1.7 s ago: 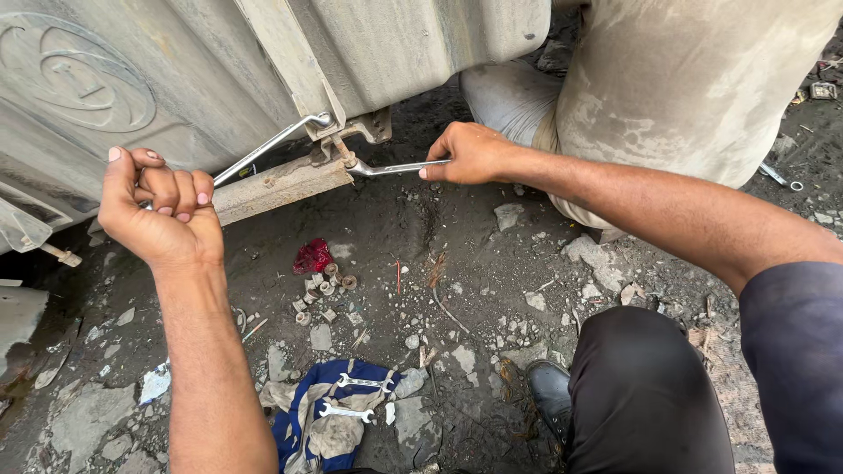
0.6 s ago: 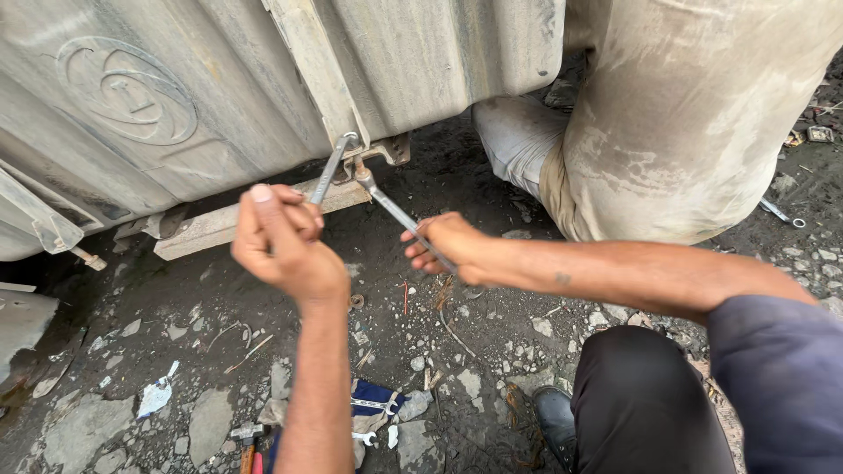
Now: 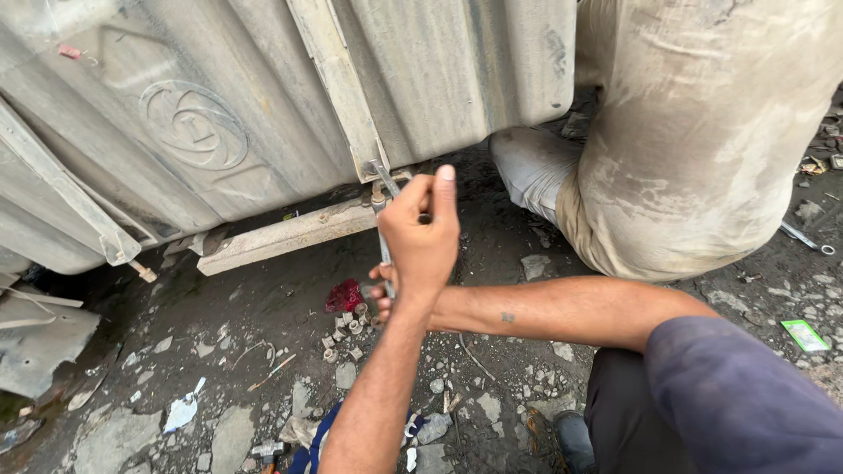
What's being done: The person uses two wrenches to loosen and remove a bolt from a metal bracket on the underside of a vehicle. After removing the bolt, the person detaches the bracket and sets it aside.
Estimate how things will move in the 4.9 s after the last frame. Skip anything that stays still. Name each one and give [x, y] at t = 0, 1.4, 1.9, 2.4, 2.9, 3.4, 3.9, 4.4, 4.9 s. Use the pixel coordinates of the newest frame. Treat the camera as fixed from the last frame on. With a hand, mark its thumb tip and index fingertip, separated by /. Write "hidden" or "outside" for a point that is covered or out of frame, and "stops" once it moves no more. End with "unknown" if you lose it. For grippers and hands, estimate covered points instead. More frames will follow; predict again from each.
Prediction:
long silver offset ring wrench: [396, 195] [304, 202] [307, 200] [305, 200] [304, 198] [284, 203] [398, 200] [338, 205] [294, 207]
silver double-ended ring wrench: [385, 253] [458, 206] [460, 197] [459, 194] [463, 190] [460, 216] [383, 275] [387, 276] [436, 229]
left hand: [436, 174]/[438, 203] [218, 189]/[246, 193] [219, 188]/[245, 192] [220, 185]/[247, 190] [214, 185]/[238, 188] [186, 195]/[215, 199] [422, 184]/[436, 207] [286, 220]/[320, 238] [204, 200]/[230, 209]
right hand: [379, 268]/[374, 277] [453, 220]/[458, 213] [456, 208]/[457, 203] [453, 207]/[454, 202] [490, 181]/[510, 197] [489, 217]/[494, 229] [349, 306]/[355, 321] [385, 281]/[381, 288] [436, 231]/[460, 247]

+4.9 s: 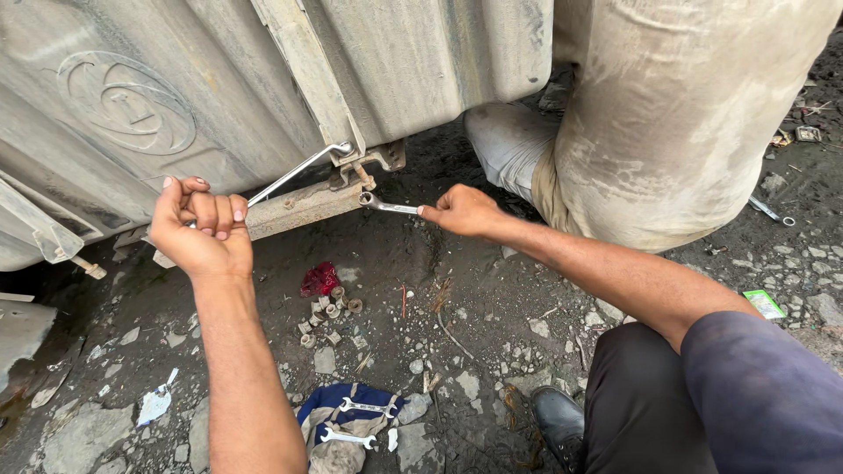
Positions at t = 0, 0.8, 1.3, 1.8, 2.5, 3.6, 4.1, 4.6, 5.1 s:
long silver offset ring wrench: [271, 188] [271, 186] [271, 181] [296, 200] [368, 172] [282, 188] stops
silver double-ended ring wrench: [424, 211] [436, 178] [437, 178] [464, 205] [356, 240] [447, 207] [447, 188] stops
left hand: [166, 182]/[197, 192] [174, 165]/[205, 177] [170, 166]/[205, 177] [193, 199]/[238, 198] [433, 149]/[437, 179] [177, 178]/[207, 194] [176, 175]/[208, 188] [178, 181]/[209, 193] [179, 182]/[209, 194]
right hand: [424, 213]/[449, 229] [422, 194]/[455, 192] [439, 186]/[457, 182] [495, 211]/[483, 229] [347, 253]/[335, 276] [424, 220]/[432, 215] [428, 201]/[431, 192] stops

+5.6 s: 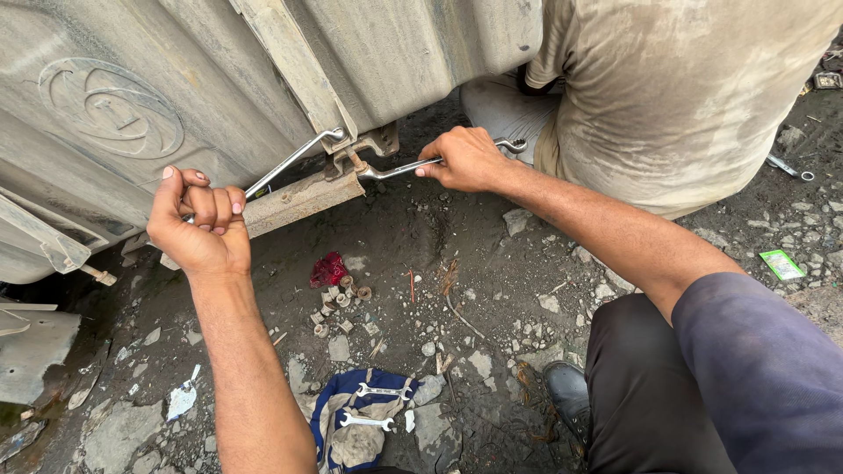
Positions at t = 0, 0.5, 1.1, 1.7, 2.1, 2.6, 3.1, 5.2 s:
long silver offset ring wrench: [269, 176] [270, 177] [270, 175] [353, 159] [337, 172] [296, 188] [275, 187] hidden
silver double-ended ring wrench: [441, 159] [443, 159] [434, 190] [321, 242] [333, 240] [380, 236] [417, 175] [382, 253]
left hand: [163, 174]/[195, 183] [164, 173]/[197, 184] [165, 180]/[204, 190] [380, 151]/[401, 169] [308, 181]/[343, 199] [216, 198]/[256, 212] [179, 200]/[218, 210] [497, 188]/[495, 194]
right hand: [420, 176]/[424, 163] [419, 175]/[423, 162] [463, 194]/[460, 209] [302, 265]/[293, 272] [314, 248]/[314, 254] [382, 245]/[377, 248] [409, 175]/[427, 193] [380, 225]/[382, 230]

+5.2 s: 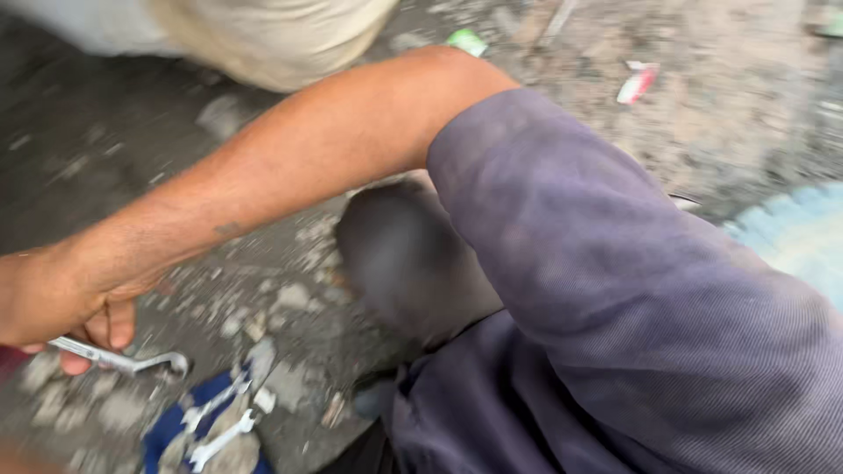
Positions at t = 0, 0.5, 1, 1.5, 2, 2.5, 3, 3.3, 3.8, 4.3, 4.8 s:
silver double-ended ring wrench: [59, 342] [360, 106] [392, 92] [172, 224] [94, 246] outside outside outside [6, 168] [13, 168] [10, 160]
right hand: outside/[23, 316] [396, 122]/[416, 127] [426, 100]/[437, 101] [213, 218]/[173, 220] [94, 278]/[77, 270] outside outside outside [6, 99]/[17, 135] [5, 95]/[14, 131] [13, 94]/[21, 128]

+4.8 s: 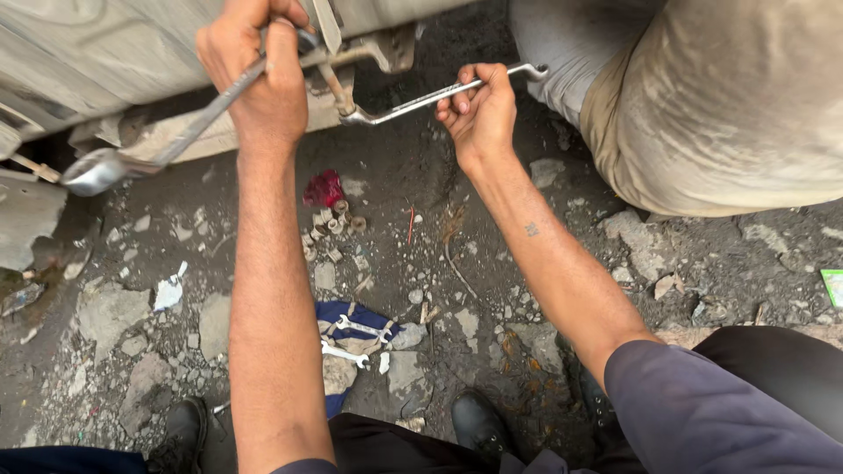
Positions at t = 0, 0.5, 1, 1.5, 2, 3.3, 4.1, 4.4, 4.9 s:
long silver offset ring wrench: [208, 116] [236, 126] [217, 135] [211, 120] [292, 120] [177, 105] [181, 106] [322, 111] [239, 118]
silver double-ended ring wrench: [445, 93] [442, 99] [451, 96] [450, 121] [457, 135] [456, 117] [440, 101] [343, 189] [419, 146]
left hand: [272, 27]/[295, 25] [281, 41]/[298, 39] [237, 125]/[234, 87] [50, 84]/[131, 133] [221, 89]/[277, 130] outside/[20, 89] outside/[17, 78] [303, 98]/[344, 97] [93, 96]/[157, 116]
right hand: [483, 67]/[467, 85] [477, 68]/[462, 86] [488, 78]/[468, 90] [494, 69]/[472, 100] [522, 100]/[479, 143] [526, 63]/[496, 91] [503, 39]/[480, 68] [305, 246]/[328, 248] [478, 87]/[449, 115]

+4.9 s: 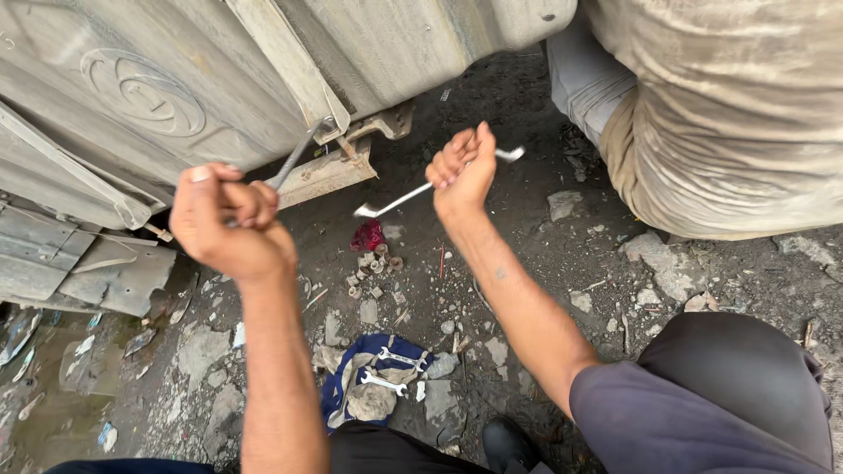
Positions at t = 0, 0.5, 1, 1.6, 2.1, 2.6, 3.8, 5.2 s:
long silver offset ring wrench: [283, 174] [248, 169] [264, 176] [296, 163] [255, 167] [255, 164] [262, 170] [278, 166]
silver double-ended ring wrench: [439, 182] [451, 145] [437, 177] [411, 227] [457, 158] [448, 152] [460, 158] [430, 197]
left hand: [196, 170]/[232, 178] [134, 158]/[158, 165] [166, 170]/[195, 173] [232, 130]/[268, 144] [149, 148]/[173, 153] [145, 147]/[169, 151] [161, 148]/[189, 152] [202, 139]/[235, 150]
right hand: [485, 127]/[461, 153] [511, 88]/[480, 115] [481, 146]/[450, 171] [414, 201]/[398, 212] [511, 103]/[484, 125] [499, 98]/[480, 115] [515, 105]/[484, 127] [460, 155]/[442, 172]

